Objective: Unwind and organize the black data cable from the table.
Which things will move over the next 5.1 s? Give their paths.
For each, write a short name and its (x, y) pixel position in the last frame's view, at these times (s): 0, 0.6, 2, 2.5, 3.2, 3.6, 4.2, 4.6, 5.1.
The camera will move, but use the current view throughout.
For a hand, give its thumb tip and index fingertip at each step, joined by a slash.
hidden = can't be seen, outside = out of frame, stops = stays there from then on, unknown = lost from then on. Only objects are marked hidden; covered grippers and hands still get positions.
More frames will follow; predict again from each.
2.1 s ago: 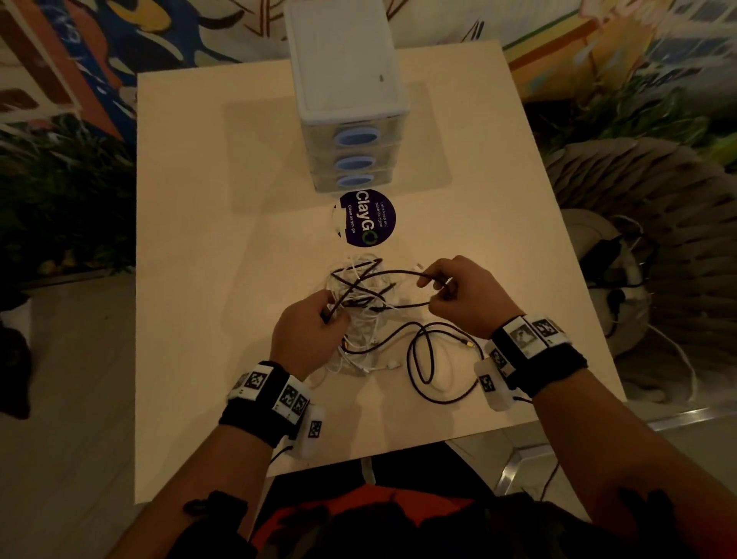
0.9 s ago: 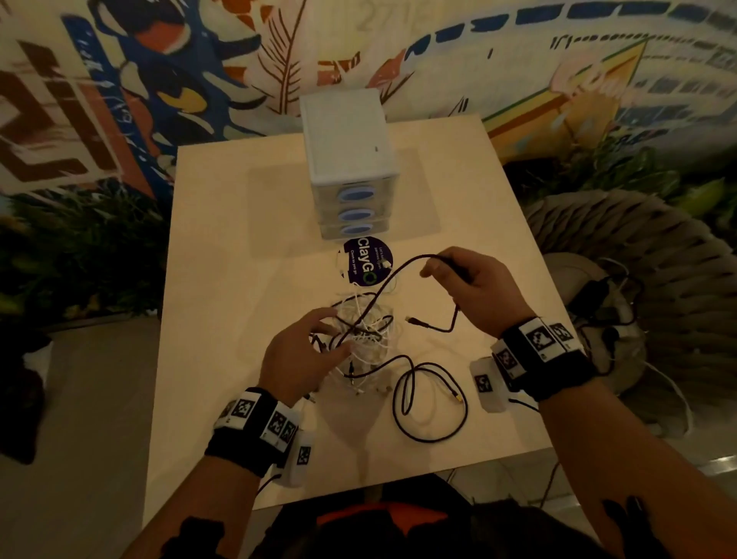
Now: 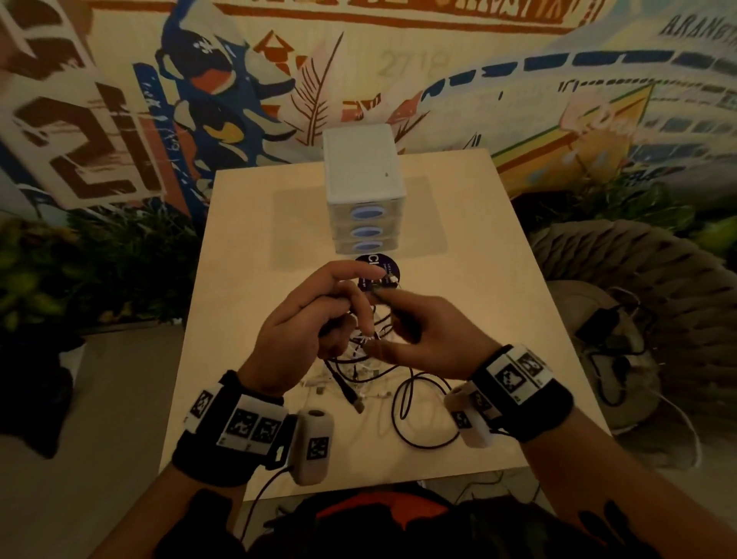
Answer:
black USB data cable: (346, 375) (352, 308) (412, 334) (401, 333) (396, 328) (389, 307) (392, 347) (361, 341) (349, 301)
tangled bundle of white cables: (363, 352) (363, 352) (363, 339) (359, 336) (358, 336) (357, 350) (355, 349) (348, 350) (348, 350)
left hand: (340, 302)/(375, 274) (297, 276)/(301, 235) (393, 360)/(394, 353) (391, 347)/(378, 353) (395, 372)/(389, 362) (311, 306)/(300, 272) (351, 336)/(357, 341) (358, 338)/(367, 337) (317, 304)/(332, 308)
right hand: (368, 339)/(359, 300) (409, 286)/(396, 284) (446, 299)/(425, 313) (421, 300)/(402, 313) (420, 285)/(399, 290) (515, 278)/(494, 290) (439, 337)/(423, 338) (368, 346)/(374, 334) (402, 319)/(395, 323)

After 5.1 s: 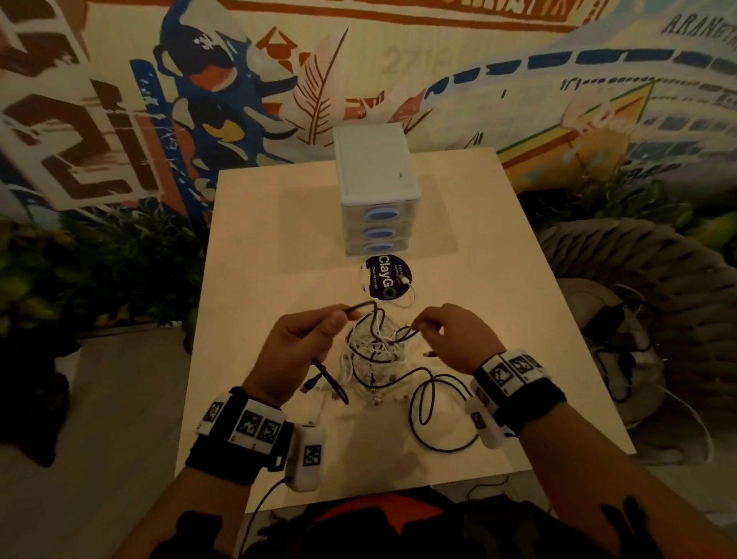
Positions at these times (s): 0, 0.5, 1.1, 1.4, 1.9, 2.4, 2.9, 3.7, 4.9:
black USB data cable: (372, 305) (367, 292) (347, 332) (361, 314) (371, 318) (364, 312) (355, 303) (347, 327) (316, 354)
left hand: (347, 311)/(358, 315) (345, 297)/(363, 292) (330, 309)/(336, 321) (387, 333)/(365, 281) (379, 329)/(383, 328) (376, 333)/(374, 316) (330, 299)/(335, 296) (333, 321)/(342, 327) (297, 331)/(292, 354)
right hand: (422, 323)/(414, 326) (383, 357)/(391, 350) (401, 325)/(401, 335) (391, 327)/(390, 336) (393, 328)/(388, 318) (398, 325)/(393, 322) (418, 325)/(392, 310) (401, 312)/(404, 328) (390, 330)/(384, 323)

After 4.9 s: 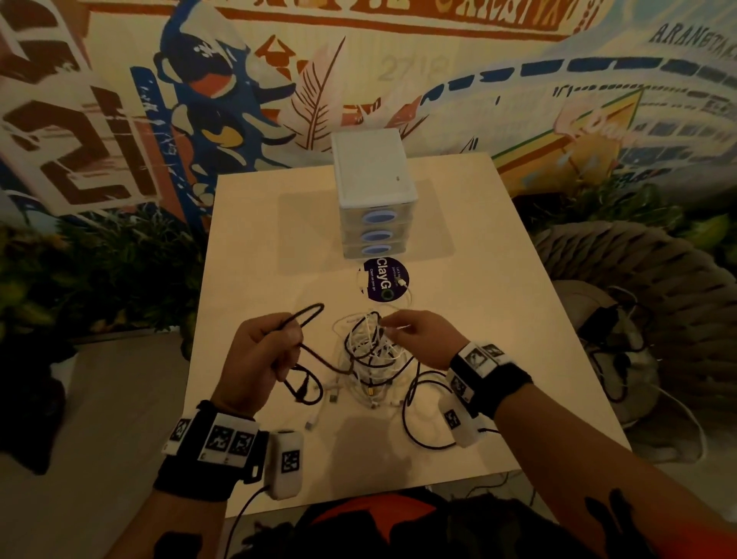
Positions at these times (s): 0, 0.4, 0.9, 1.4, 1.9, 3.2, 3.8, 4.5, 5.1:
black USB data cable: (317, 352) (352, 292) (368, 280) (398, 304) (433, 312) (406, 377) (439, 376) (446, 375) (391, 413)
left hand: (297, 329)/(293, 352) (319, 278)/(333, 292) (332, 277)/(346, 290) (380, 304)/(385, 290) (362, 347)/(367, 340) (418, 379)/(420, 356) (375, 343)/(384, 338) (316, 346)/(355, 273) (284, 277)/(305, 295)
right hand: (388, 330)/(382, 324) (365, 328)/(356, 327) (445, 327)/(445, 308) (422, 309)/(412, 323) (533, 296)/(522, 315) (404, 411)/(395, 368) (464, 383)/(488, 417) (509, 463)/(520, 479) (490, 508)/(500, 529)

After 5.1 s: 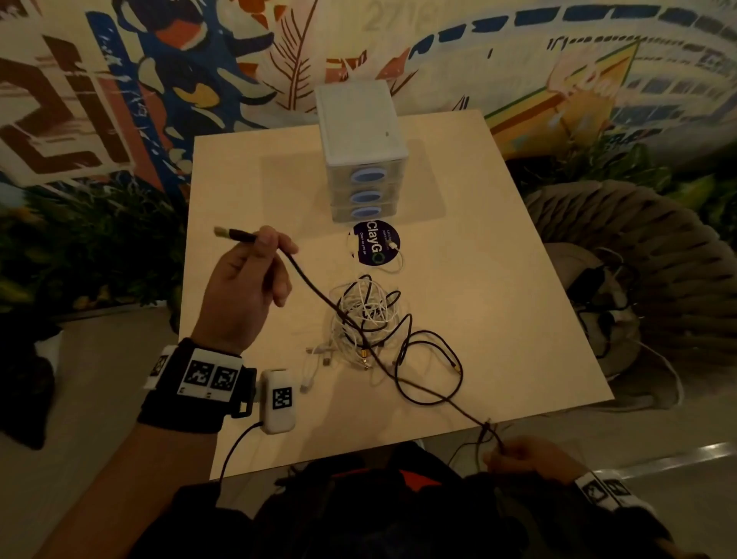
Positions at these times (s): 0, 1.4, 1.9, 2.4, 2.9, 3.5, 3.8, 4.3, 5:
black USB data cable: (386, 369) (335, 399) (357, 400) (349, 405) (347, 350) (348, 347) (353, 349) (354, 338) (354, 332)
black cable with gold plugs: (409, 323) (409, 323) (412, 330) (427, 340) (415, 313) (394, 307) (391, 310) (401, 304) (400, 303)
left hand: (271, 229)/(295, 250) (350, 329)/(362, 342) (394, 337)/(392, 346) (375, 342)/(379, 341) (366, 344)/(355, 347) (366, 346)/(364, 341) (373, 345)/(371, 341) (373, 325)/(367, 337) (375, 330)/(373, 334)
right hand: (481, 455)/(491, 473) (429, 287)/(437, 290) (437, 365)/(446, 339) (489, 341)/(491, 330) (375, 354)/(371, 351) (376, 326)/(383, 337) (376, 321)/(378, 329) (373, 336)/(380, 336) (379, 328)/(380, 332)

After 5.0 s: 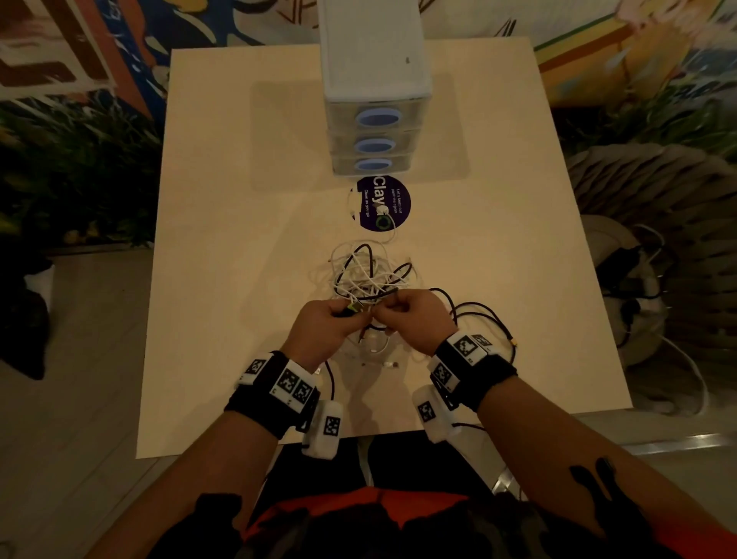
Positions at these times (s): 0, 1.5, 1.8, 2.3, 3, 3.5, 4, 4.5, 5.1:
black USB data cable: (346, 312) (354, 291) (351, 276) (356, 277) (338, 345) (338, 350) (326, 358) (338, 353) (341, 361)
black cable with gold plugs: (403, 282) (393, 286) (387, 282) (387, 292) (390, 278) (404, 293) (411, 320) (413, 318) (407, 328)
tangled bundle of white cables: (371, 282) (376, 291) (376, 294) (377, 297) (377, 309) (380, 312) (382, 313) (377, 299) (378, 309)
left hand: (370, 312)/(368, 316) (382, 290)/(368, 292) (369, 263)/(371, 279) (381, 271)/(380, 271) (353, 254)/(361, 281) (370, 266)/(383, 272) (377, 297)/(370, 288) (355, 271)/(354, 271) (363, 288)/(356, 286)
right hand: (375, 310)/(376, 314) (379, 306)/(399, 294) (380, 308)/(386, 271) (380, 305)/(388, 289) (391, 316)/(397, 269) (404, 269)/(399, 262) (452, 225)/(442, 239) (452, 265)/(463, 255) (385, 290)/(389, 274)

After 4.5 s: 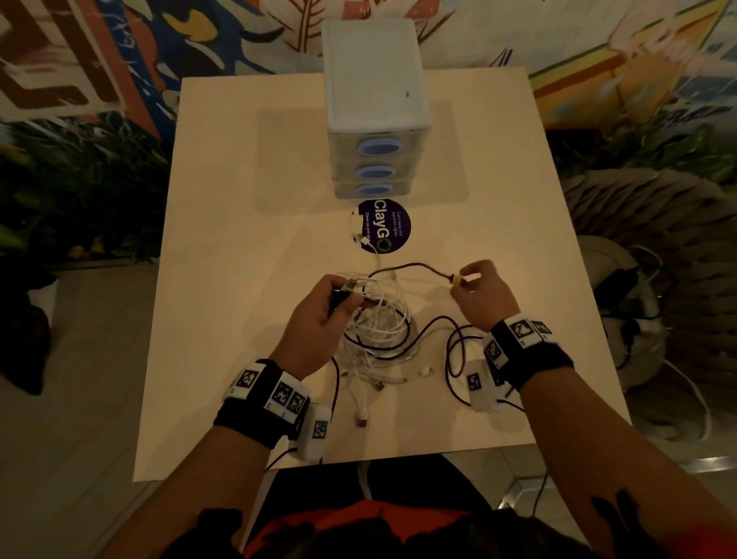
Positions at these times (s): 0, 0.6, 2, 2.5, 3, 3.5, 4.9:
black USB data cable: (337, 377) (341, 385) (348, 398) (345, 380) (345, 382) (327, 381) (337, 397)
black cable with gold plugs: (412, 340) (406, 351) (394, 295) (376, 283) (363, 288) (372, 284) (365, 295)
tangled bundle of white cables: (377, 323) (378, 332) (393, 328) (389, 338) (390, 341) (394, 323) (377, 325)
left hand: (356, 296)/(355, 295) (363, 313)/(356, 311) (404, 323)/(401, 316) (388, 307)/(386, 292) (401, 307)/(401, 295) (355, 293)/(342, 275) (358, 327)/(349, 313)
right hand: (451, 288)/(462, 278) (385, 313)/(389, 296) (394, 261)/(386, 272) (386, 317)/(382, 313) (383, 309)/(382, 309) (427, 260)/(405, 271) (383, 336)/(383, 338)

